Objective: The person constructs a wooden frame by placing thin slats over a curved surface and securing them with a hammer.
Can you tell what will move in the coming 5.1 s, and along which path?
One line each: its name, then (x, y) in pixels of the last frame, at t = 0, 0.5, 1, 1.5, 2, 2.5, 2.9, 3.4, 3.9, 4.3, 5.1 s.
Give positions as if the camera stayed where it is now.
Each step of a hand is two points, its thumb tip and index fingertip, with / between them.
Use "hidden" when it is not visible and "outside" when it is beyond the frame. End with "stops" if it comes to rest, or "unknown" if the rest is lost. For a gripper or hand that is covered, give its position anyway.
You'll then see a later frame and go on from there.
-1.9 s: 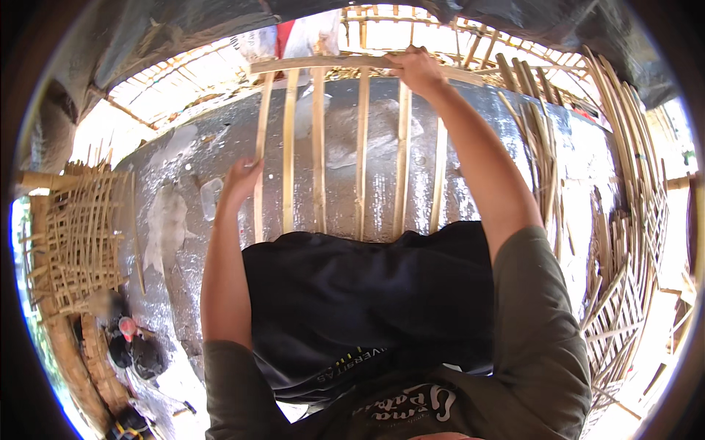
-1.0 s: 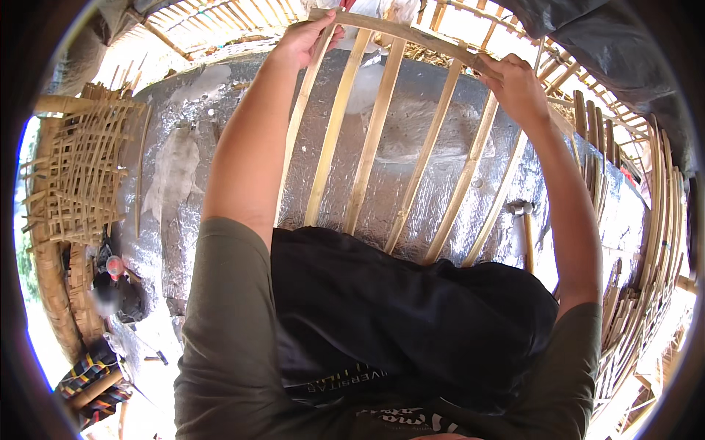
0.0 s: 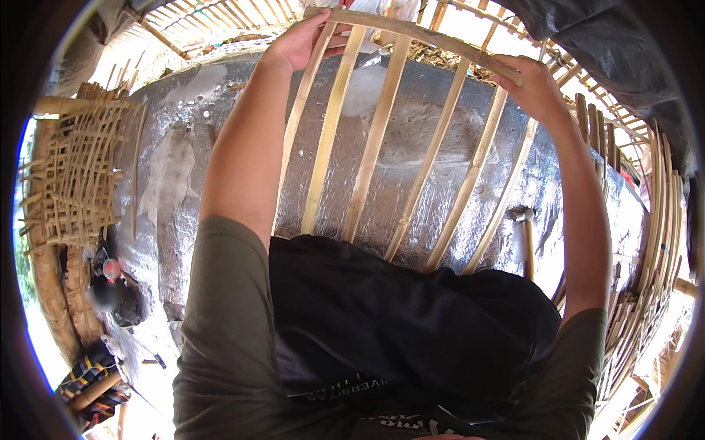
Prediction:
single bamboo slat: (421, 36) (422, 36) (426, 35) (436, 41) (443, 52) (444, 48) (444, 47) (442, 46) (442, 44) (448, 45) (450, 43)
left hand: (327, 10)/(345, 17) (325, 10)/(343, 19) (324, 12)/(342, 22) (324, 10)/(341, 18) (320, 10)/(334, 18) (317, 11)/(330, 18) (316, 11)/(327, 17) (313, 11)/(324, 17) (314, 15)/(326, 20) (314, 10)/(332, 20) (312, 5)/(335, 13)
right hand: (497, 74)/(498, 56) (498, 79)/(496, 58) (483, 56)/(484, 47) (471, 53)/(486, 45) (493, 90)/(492, 68) (496, 87)/(497, 82) (504, 91)/(502, 76) (510, 87)/(513, 75) (516, 83)/(521, 76) (519, 90)/(525, 88) (519, 87)/(528, 90)

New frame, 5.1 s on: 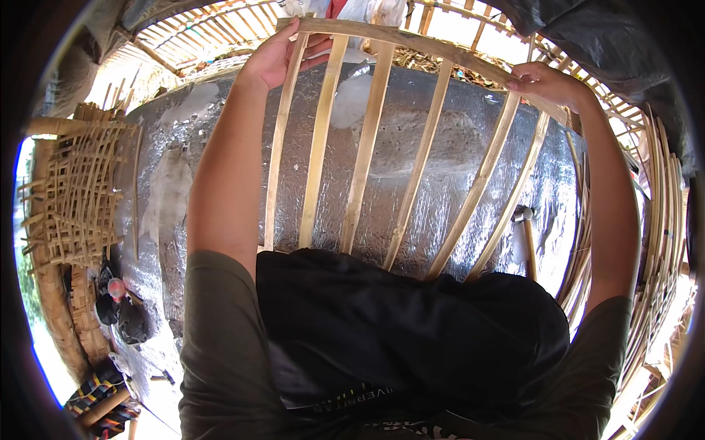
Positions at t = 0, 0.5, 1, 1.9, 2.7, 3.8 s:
right hand: (508, 86)/(517, 88) (511, 85)/(515, 83) (517, 88)/(524, 91) (513, 87)/(515, 82) (510, 86)/(515, 83) (528, 96)/(518, 84)

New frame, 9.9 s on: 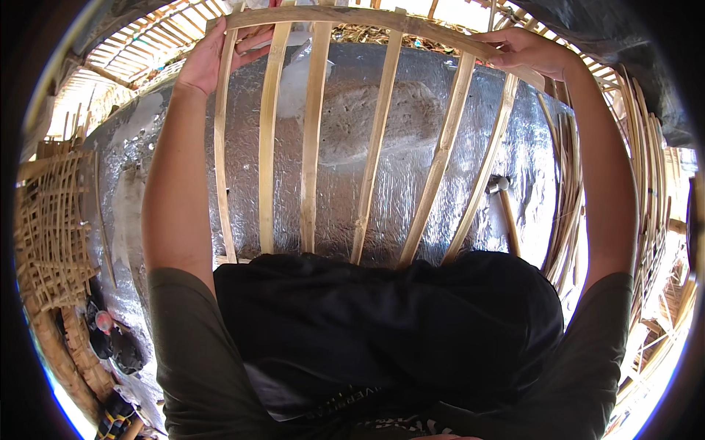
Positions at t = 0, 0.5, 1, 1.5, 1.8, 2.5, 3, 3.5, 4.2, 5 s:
right hand: (493, 63)/(476, 38) (495, 73)/(478, 48) (497, 73)/(478, 43) (497, 72)/(477, 42) (499, 80)/(476, 45) stops

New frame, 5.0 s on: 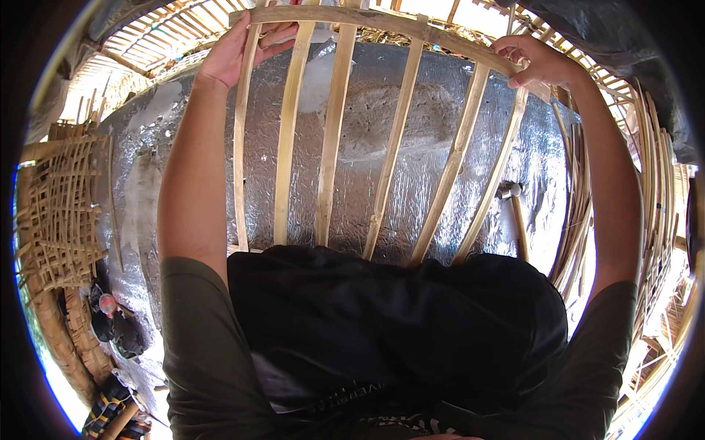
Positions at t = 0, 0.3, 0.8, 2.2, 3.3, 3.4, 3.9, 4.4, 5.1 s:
single bamboo slat: (401, 24) (396, 25) (388, 46) (622, 53) (623, 79) (626, 82) (619, 87) (607, 78) (626, 75)
bamboo frame of six slats: (361, 146) (362, 146) (363, 149) (357, 147) (360, 140) (362, 140) (362, 141) (359, 143) (374, 131)
left hand: (249, 11)/(278, 8) (249, 14)/(282, 14) (224, 167)/(200, 130) (364, 209)/(339, 183) (364, 218)/(356, 194) (365, 220)/(357, 197) (371, 233)/(358, 214) (374, 236)/(359, 215) (381, 233)/(372, 217)
right hand: (513, 86)/(493, 51) (505, 93)/(487, 52) (502, 89)/(496, 44) (572, 155)/(571, 172) (570, 156)/(568, 175) (571, 156)/(570, 176) (569, 156)/(569, 174) (563, 155)/(562, 171) (572, 158)/(570, 168)

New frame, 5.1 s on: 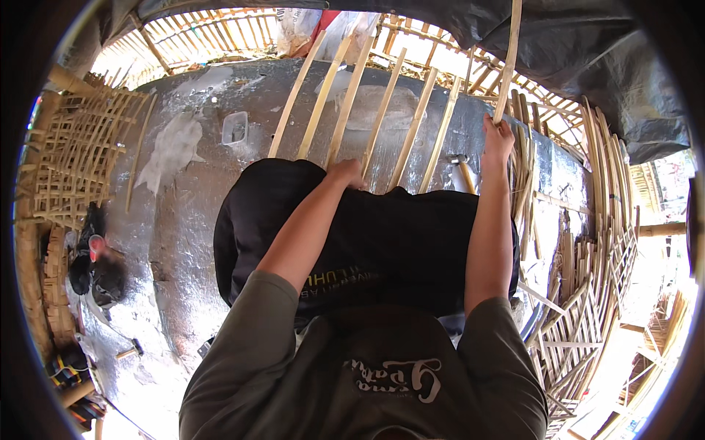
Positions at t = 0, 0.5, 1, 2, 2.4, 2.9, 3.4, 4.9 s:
single bamboo slat: (511, 57) (514, 45) (528, 73) (516, 93) (505, 92) (442, 115) (444, 119) (450, 159)
bamboo frame of six slats: (359, 117) (351, 101) (343, 90) (297, 50) (277, 51) (230, 46) (219, 48) (340, 111)
flat grey stone: (383, 110) (383, 110) (383, 110) (383, 110) (383, 110) (383, 110) (383, 110) (481, 141)
left hand: (360, 187)/(353, 178) (345, 180)/(343, 168) (345, 157)/(342, 148) (247, 52)/(251, 48) (222, 62)/(225, 58) (162, 61)/(171, 50) (144, 67)/(157, 47) (283, 84)/(291, 82)
right hand: (485, 115)/(487, 124) (478, 102)/(478, 109) (487, 104)/(485, 104) (480, 117)/(480, 122) (473, 121)/(473, 125) (439, 147)/(443, 150) (446, 166)/(461, 155) (485, 161)/(509, 141)

